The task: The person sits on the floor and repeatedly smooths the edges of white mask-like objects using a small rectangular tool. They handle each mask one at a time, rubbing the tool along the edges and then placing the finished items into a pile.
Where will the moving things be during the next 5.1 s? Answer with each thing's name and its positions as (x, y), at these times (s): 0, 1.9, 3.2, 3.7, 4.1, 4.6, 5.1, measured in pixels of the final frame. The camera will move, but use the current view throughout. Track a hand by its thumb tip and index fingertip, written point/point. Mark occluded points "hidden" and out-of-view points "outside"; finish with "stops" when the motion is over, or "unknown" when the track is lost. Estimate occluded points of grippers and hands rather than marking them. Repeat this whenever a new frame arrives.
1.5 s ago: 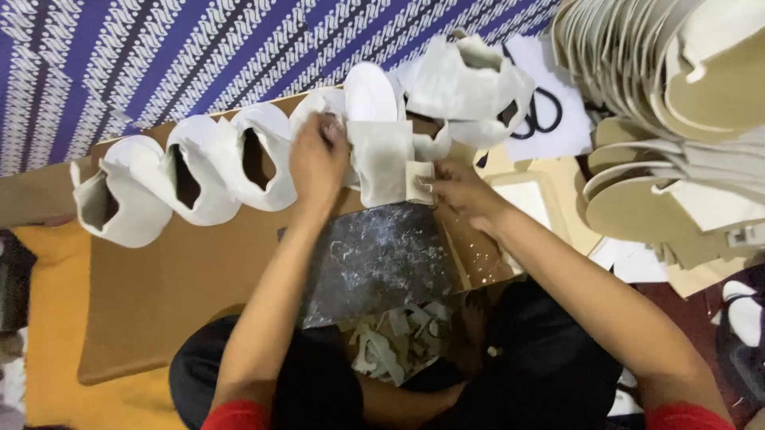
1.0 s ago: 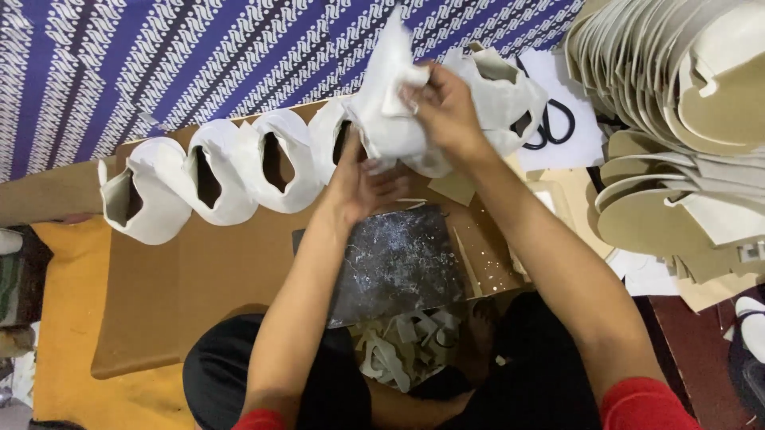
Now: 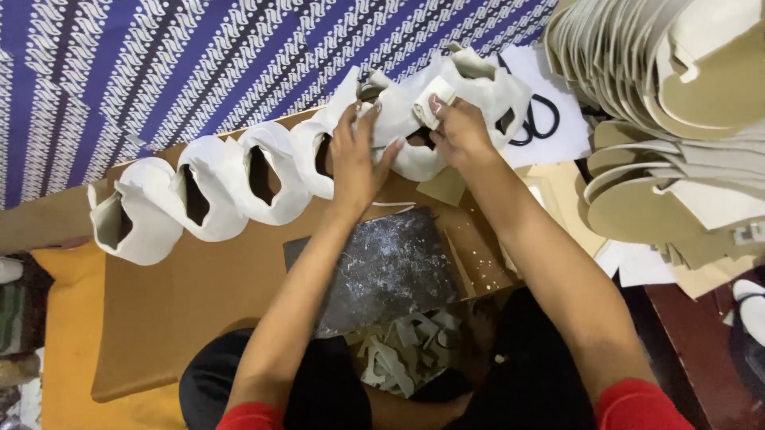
white mask-like shoe upper: (392, 107) (377, 122) stops
white mask-like shoe upper: (710, 62) hidden (390, 273) (390, 265) (397, 271) (394, 266) (391, 270)
small rectangular white pad: (433, 100) (514, 212) (421, 276) (422, 287) (430, 271) (419, 267) (426, 268)
right hand: (425, 91)/(433, 93) (508, 207)/(502, 204) (418, 275)/(416, 259) (418, 286)/(421, 271) (420, 263)/(432, 274) (419, 265)/(427, 259) (423, 268)/(430, 258)

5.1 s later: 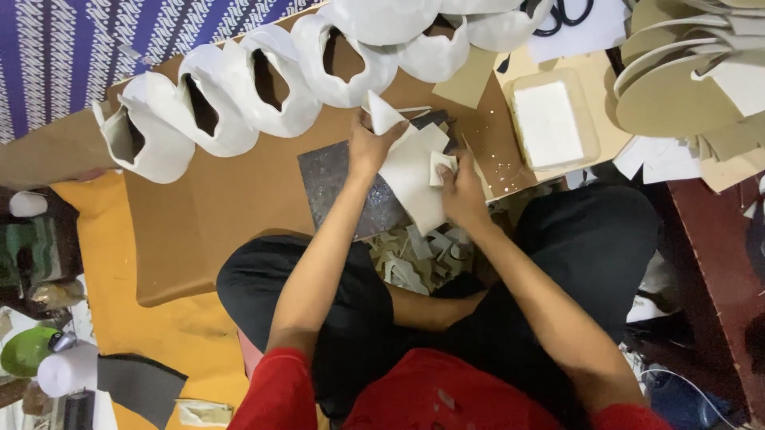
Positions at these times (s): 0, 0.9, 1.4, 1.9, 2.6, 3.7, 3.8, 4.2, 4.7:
small rectangular white pad: (442, 168) (438, 146) (433, 200) (557, 97) (529, 118) (401, 94) (395, 128) (412, 160) (441, 151)
left hand: (408, 126)/(366, 113) (405, 166)/(400, 133) (421, 160)/(422, 130) (430, 174)/(417, 167) (433, 225)/(414, 182) (426, 267)/(417, 196) (426, 266)/(418, 196) (429, 272)/(428, 196) (426, 265)/(430, 199)
right hand: (440, 168)/(447, 158) (438, 143)/(442, 133) (428, 198)/(430, 181) (552, 93)/(565, 80) (526, 119)/(534, 111) (401, 100)/(398, 98) (400, 114)/(398, 112) (413, 153)/(421, 156) (438, 165)/(440, 165)

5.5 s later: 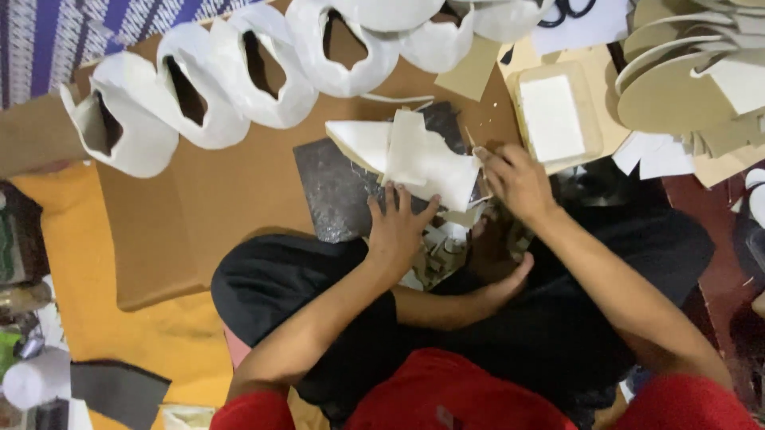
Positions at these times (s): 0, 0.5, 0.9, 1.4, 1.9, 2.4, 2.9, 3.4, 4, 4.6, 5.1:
small rectangular white pad: (482, 156) (461, 153) (429, 140) (408, 131) (386, 187) (401, 157) (430, 176) (408, 219) (457, 152) (418, 168) (461, 134)
left hand: (417, 238)/(435, 197) (420, 240)/(434, 197) (419, 236)/(433, 196) (394, 135)/(400, 123) (389, 135)/(405, 137) (386, 131)/(410, 140) (414, 153)/(407, 140) (411, 147)/(409, 136) (422, 236)/(436, 195) (413, 246)/(430, 198) (418, 227)/(431, 193)
right hand: (481, 172)/(486, 173) (459, 158)/(462, 161) (432, 139)/(437, 135) (412, 145)/(414, 147) (394, 189)/(387, 186) (404, 167)/(396, 163) (437, 183)/(426, 183) (430, 188)/(423, 183) (460, 161)/(453, 156) (423, 168)/(419, 167) (453, 140)/(450, 132)

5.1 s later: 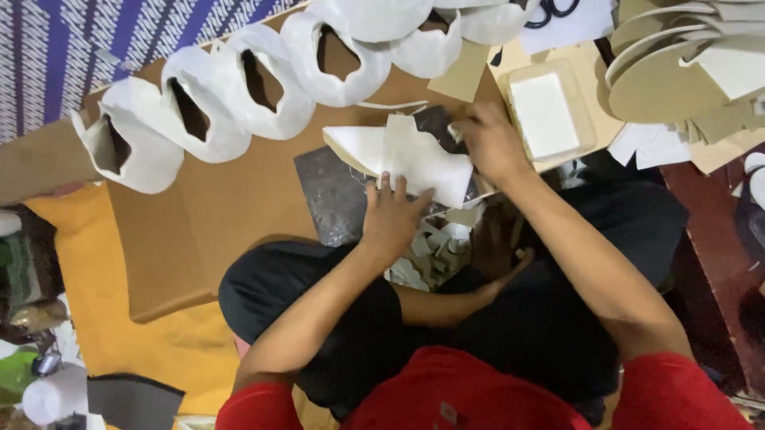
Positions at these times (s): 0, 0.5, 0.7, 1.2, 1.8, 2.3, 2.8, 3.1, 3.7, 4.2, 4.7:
white mask-like shoe upper: (404, 156) (404, 144) (397, 149) (403, 155) (401, 154) (400, 153) (400, 154) (397, 150) (403, 163) (401, 164) (371, 171)
small rectangular white pad: (455, 131) (446, 189) (457, 158) (459, 208) (454, 147) (400, 105) (465, 167) (464, 183) (470, 189) (474, 186) (455, 212)
left hand: (419, 225)/(430, 191) (410, 211)/(431, 191) (409, 213)/(431, 194) (410, 210)/(430, 190) (409, 219)/(429, 192) (410, 213)/(427, 190) (416, 206)/(414, 171) (415, 184)/(425, 159) (409, 139)/(410, 142) (411, 142)/(411, 141) (376, 128)/(385, 121)
right hand: (448, 137)/(444, 130) (459, 206)/(453, 205) (460, 166)/(450, 163) (468, 205)/(459, 207) (459, 148)/(450, 145) (403, 109)/(401, 103) (468, 169)/(463, 157) (462, 187)/(456, 174) (464, 189)/(457, 177) (469, 186)/(463, 174) (455, 213)/(439, 206)

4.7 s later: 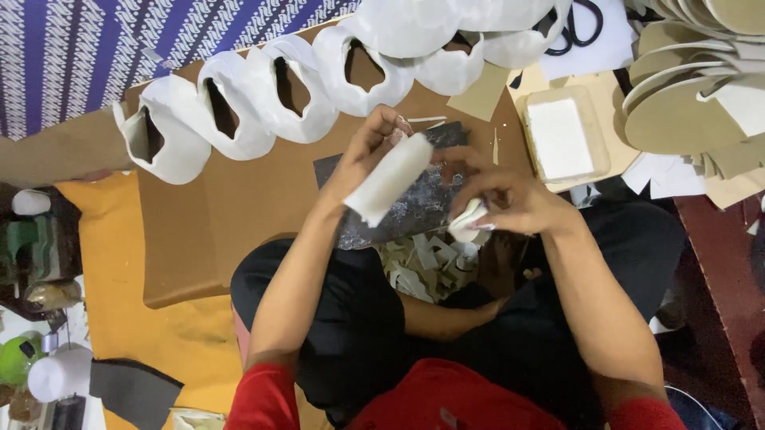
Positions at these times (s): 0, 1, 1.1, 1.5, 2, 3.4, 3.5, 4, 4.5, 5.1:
white mask-like shoe upper: (390, 177) (392, 153) (384, 154) (385, 144) (372, 119) (397, 156) (398, 156) (395, 153) (402, 154) (428, 192)
small rectangular white pad: (467, 221) (437, 183) (429, 199) (558, 123) (559, 117) (467, 176) (440, 174) (403, 200) (435, 136) (457, 179)
left hand: (398, 137)/(407, 130) (350, 137)/(375, 167) (347, 116)/(368, 104) (378, 136)/(375, 110) (379, 131)/(365, 97) (354, 151)/(388, 121) (358, 158)/(389, 129) (352, 164)/(387, 134) (362, 161)/(405, 140) (356, 145)/(410, 133)
right hand: (468, 222)/(453, 213) (439, 190)/(434, 169) (435, 197)/(427, 182) (553, 128)/(562, 114) (564, 124)/(569, 119) (480, 173)/(483, 157) (458, 167)/(458, 153) (425, 188)/(425, 182) (442, 164)/(444, 165) (457, 176)/(457, 154)

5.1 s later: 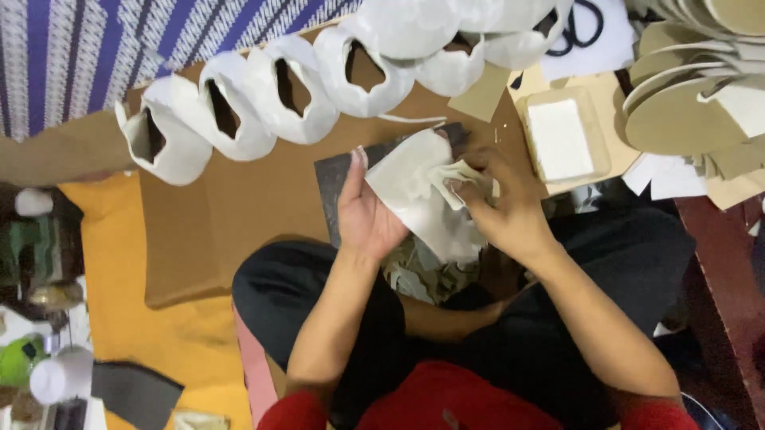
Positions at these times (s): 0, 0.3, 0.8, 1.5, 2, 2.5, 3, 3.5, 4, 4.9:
white mask-like shoe upper: (426, 196) (428, 186) (422, 181) (417, 176) (394, 197) (417, 185) (413, 186) (412, 188) (411, 182) (412, 193)
small rectangular white pad: (454, 183) (440, 164) (445, 145) (458, 162) (435, 199) (443, 186) (435, 177) (425, 160) (418, 208) (406, 157)
left hand: (353, 149)/(407, 137) (389, 163)/(418, 148) (368, 163)/(415, 140) (349, 154)/(397, 134) (378, 166)/(379, 146) (423, 139)/(397, 135) (410, 204)/(393, 170) (414, 213)/(390, 167) (414, 216)/(391, 168) (410, 224)/(387, 159)
right hand: (454, 180)/(454, 158) (456, 159)/(451, 141) (439, 175)/(430, 173) (455, 175)/(453, 172) (432, 199)/(429, 183) (437, 186)/(435, 174) (436, 179)/(434, 173) (416, 186)/(413, 186) (428, 205)/(422, 207) (412, 163)/(407, 160)

